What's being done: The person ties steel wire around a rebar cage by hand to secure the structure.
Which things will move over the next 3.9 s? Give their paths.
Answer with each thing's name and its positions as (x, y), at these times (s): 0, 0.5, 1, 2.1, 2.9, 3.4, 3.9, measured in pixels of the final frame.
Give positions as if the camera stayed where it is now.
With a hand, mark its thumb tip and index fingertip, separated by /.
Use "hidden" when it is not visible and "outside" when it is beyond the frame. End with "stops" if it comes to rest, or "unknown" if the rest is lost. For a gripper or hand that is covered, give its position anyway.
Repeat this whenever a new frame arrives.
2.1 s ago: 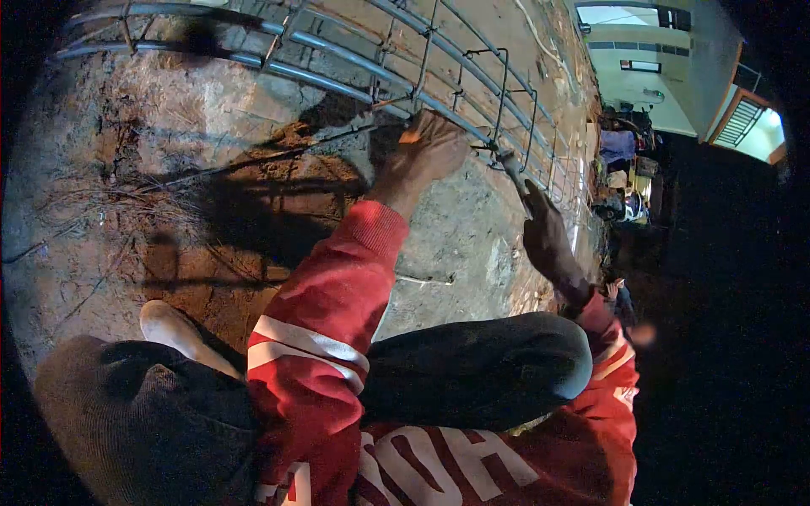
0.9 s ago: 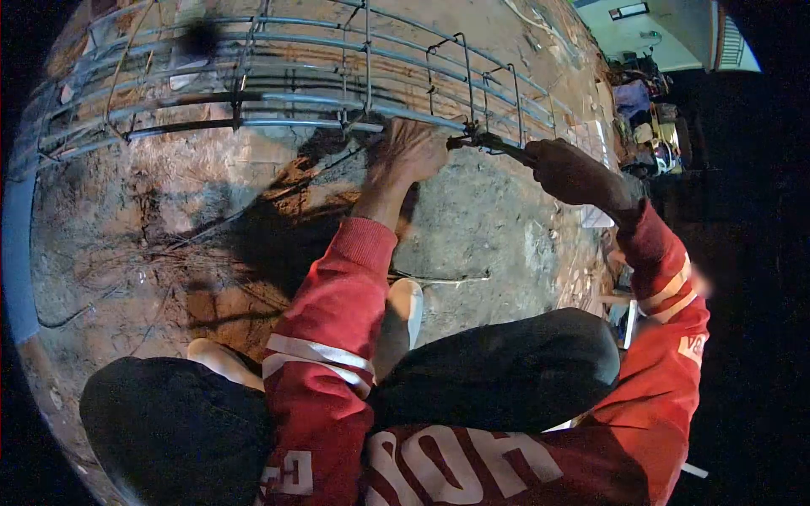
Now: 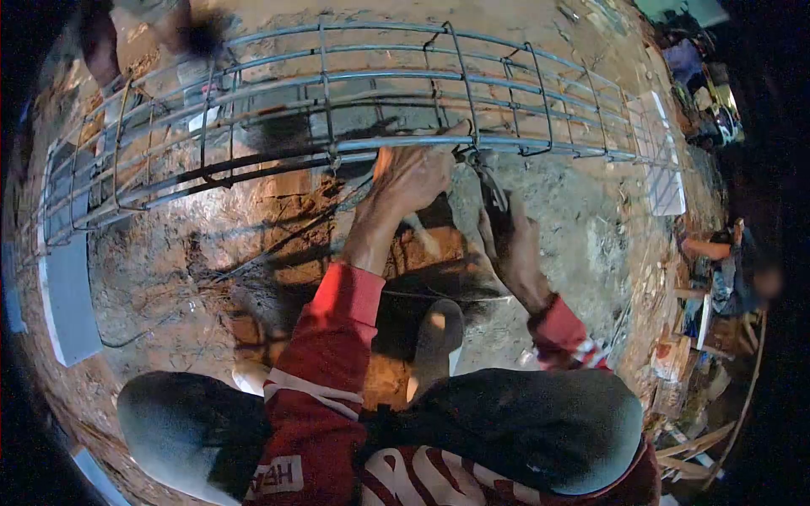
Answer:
steel tying pincers: (494, 192) (531, 224) (525, 126) (543, 183) (530, 204) (490, 232) (501, 209)
left hand: (443, 160)/(462, 121) (442, 156)/(467, 123) (446, 156)/(454, 143) (442, 151)/(464, 118) (448, 153)/(452, 145) (443, 157)/(446, 150) (447, 165)/(452, 138)
right hand: (491, 211)/(496, 195) (525, 234)/(515, 219) (565, 130)/(562, 127) (587, 216)/(577, 185) (534, 250)/(538, 234) (484, 272)/(469, 268) (504, 254)/(487, 253)

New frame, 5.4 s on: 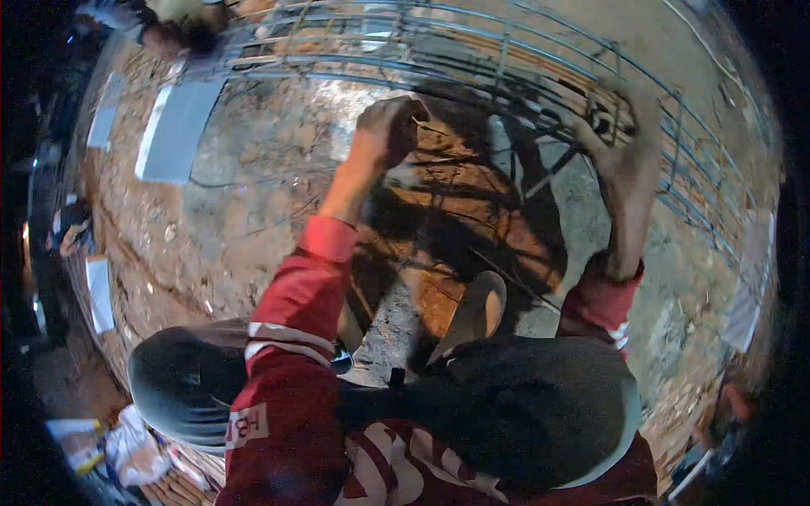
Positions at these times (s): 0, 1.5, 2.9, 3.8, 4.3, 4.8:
thin steel tie wire: (421, 124) (461, 155) (639, 221) (641, 211) (650, 194) (650, 192)
left hand: (410, 130)/(416, 113) (397, 172)/(402, 162) (646, 224)/(644, 214) (659, 180)/(657, 182) (638, 173)/(638, 166) (637, 178)/(631, 166)
right hand: (572, 117)/(593, 98) (715, 237)/(710, 214) (643, 261)/(638, 246) (636, 246)/(630, 237) (656, 206)/(654, 209) (657, 209)/(651, 203)

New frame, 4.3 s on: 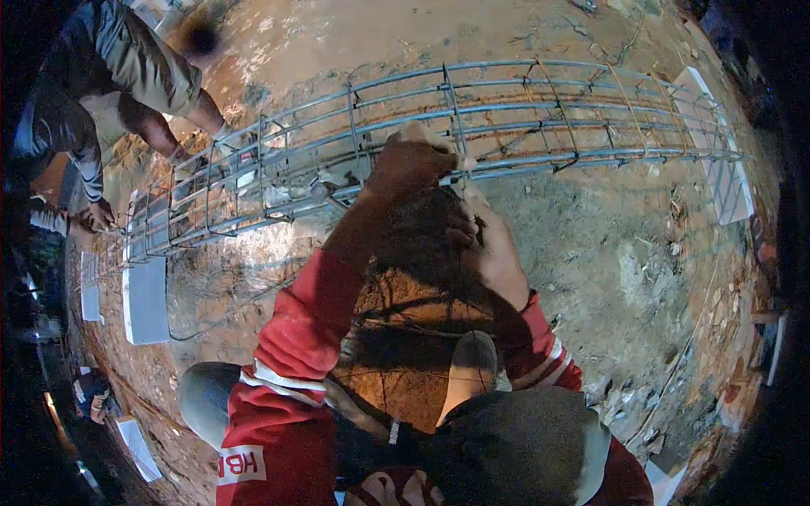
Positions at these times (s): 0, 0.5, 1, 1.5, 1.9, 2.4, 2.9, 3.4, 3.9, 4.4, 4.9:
thin steel tie wire: (463, 185) (459, 183) (462, 183) (464, 159) (464, 166) (461, 178) (463, 201) (493, 251) (458, 206) (437, 196) (464, 231)
left hand: (441, 174)/(442, 167) (444, 180)/(433, 173) (457, 176)/(434, 178) (471, 164)/(461, 158) (473, 175)/(463, 161) (467, 173)/(460, 163) (470, 173)/(461, 163) (468, 174)/(463, 162) (468, 173)/(463, 162) (457, 189)/(456, 179) (460, 185)/(456, 163)
right hand: (470, 192)/(468, 198) (477, 193)/(468, 193) (473, 200)/(468, 198) (494, 147)/(492, 142) (495, 150)/(487, 141) (494, 205)/(502, 165) (479, 210)/(478, 208) (507, 336)/(510, 324) (482, 234)/(492, 205) (483, 193)/(482, 180) (477, 184)/(489, 179)

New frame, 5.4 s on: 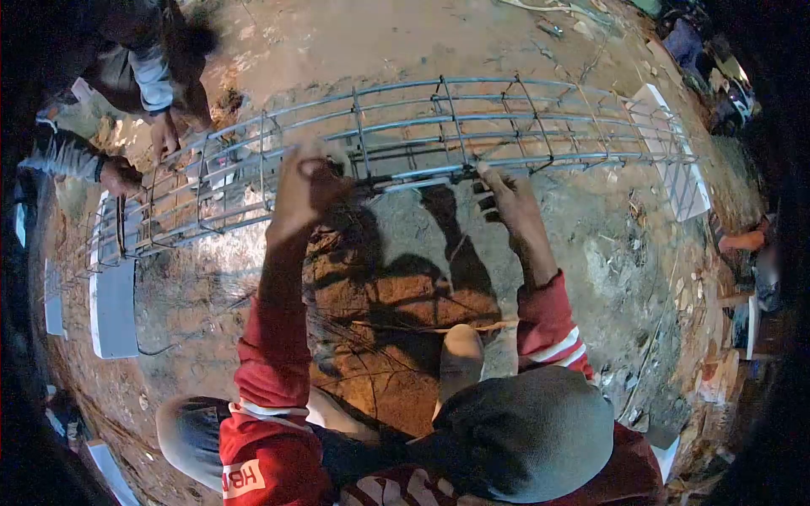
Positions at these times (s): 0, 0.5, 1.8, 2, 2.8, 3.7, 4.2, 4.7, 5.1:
steel tying pincers: (324, 177) (327, 91) (513, 178) (520, 194) (511, 206) (513, 214) (525, 203) (509, 214) (511, 231)
thin steel tie wire: (473, 202) (482, 208) (481, 200) (480, 198) (498, 183) (487, 190) (496, 214) (484, 210) (471, 201)
left hand: (350, 180)/(336, 161) (357, 125)/(369, 36) (460, 185)/(461, 164) (465, 195)/(465, 169) (463, 186)/(467, 166) (456, 182)/(465, 165) (464, 177)/(463, 167) (469, 178)/(464, 161) (463, 179)/(463, 169)
right hand: (483, 171)/(477, 182) (315, 234)/(348, 145) (548, 192)/(530, 173) (518, 204)/(519, 185) (537, 247)/(537, 214) (521, 256)/(527, 236) (546, 240)/(541, 227) (511, 249)/(515, 245) (511, 264)/(510, 250)

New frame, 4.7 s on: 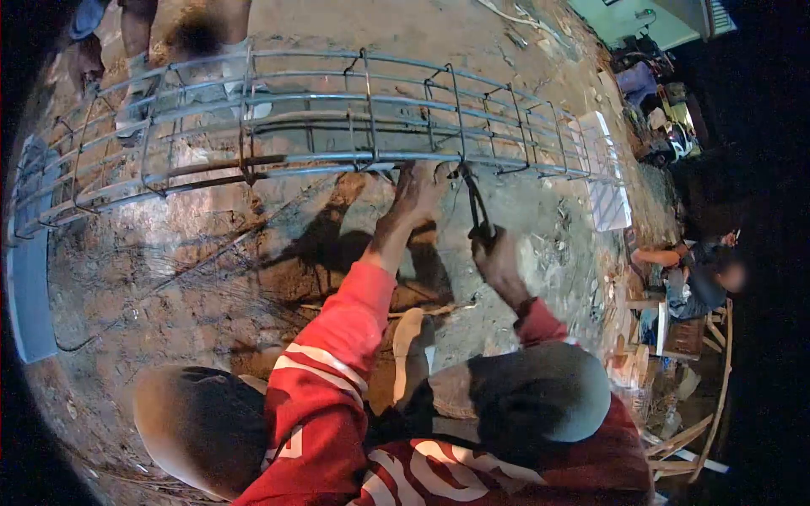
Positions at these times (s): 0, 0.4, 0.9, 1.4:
steel tying pincers: (478, 209) (495, 228) (506, 217) (515, 215)
thin steel tie wire: (457, 202) (461, 194) (494, 247) (498, 251)
left hand: (450, 170)/(445, 152) (441, 169)/(438, 158) (485, 177)/(491, 190) (497, 178)/(501, 180)
right hand: (478, 242)/(480, 238) (496, 258)/(490, 244) (523, 249)/(525, 234) (513, 252)/(522, 227)

